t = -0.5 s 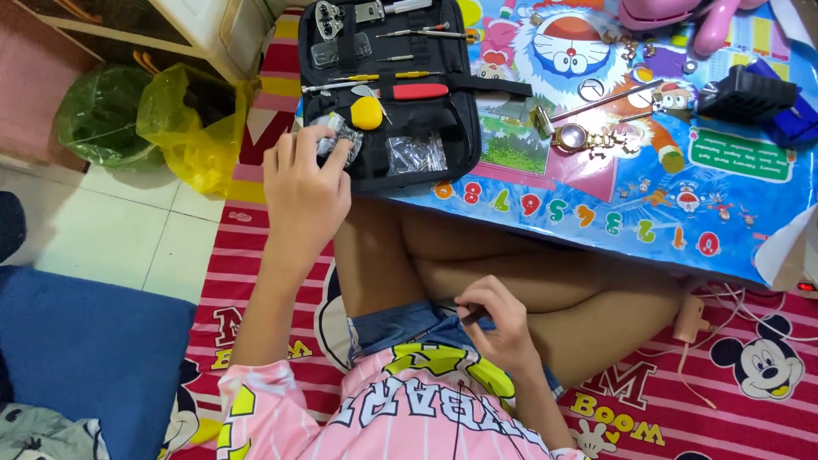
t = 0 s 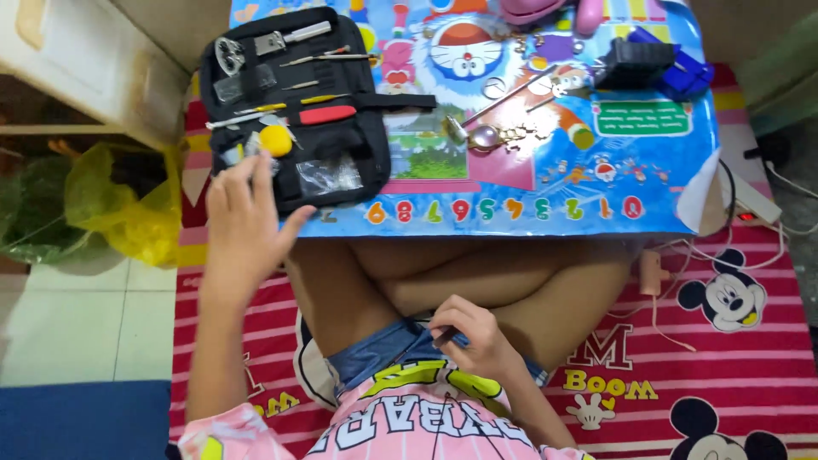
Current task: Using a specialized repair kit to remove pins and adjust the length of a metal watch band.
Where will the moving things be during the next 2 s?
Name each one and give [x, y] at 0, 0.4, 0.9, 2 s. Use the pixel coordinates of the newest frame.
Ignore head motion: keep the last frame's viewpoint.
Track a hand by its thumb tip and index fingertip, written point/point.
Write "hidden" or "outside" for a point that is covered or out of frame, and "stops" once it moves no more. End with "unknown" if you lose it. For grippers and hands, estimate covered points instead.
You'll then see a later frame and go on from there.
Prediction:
small clear plastic bag of metal parts: [243, 151] [231, 114] stops
small dark flat metal tool: [444, 337] [413, 354] hidden [489, 180]
left hand: [310, 208]/[264, 153] [281, 172]/[243, 110] [482, 144]/[492, 125] [320, 71]/[344, 44]
right hand: [440, 340]/[434, 331] [415, 352]/[408, 344] [476, 333]/[483, 338] [490, 142]/[491, 146]

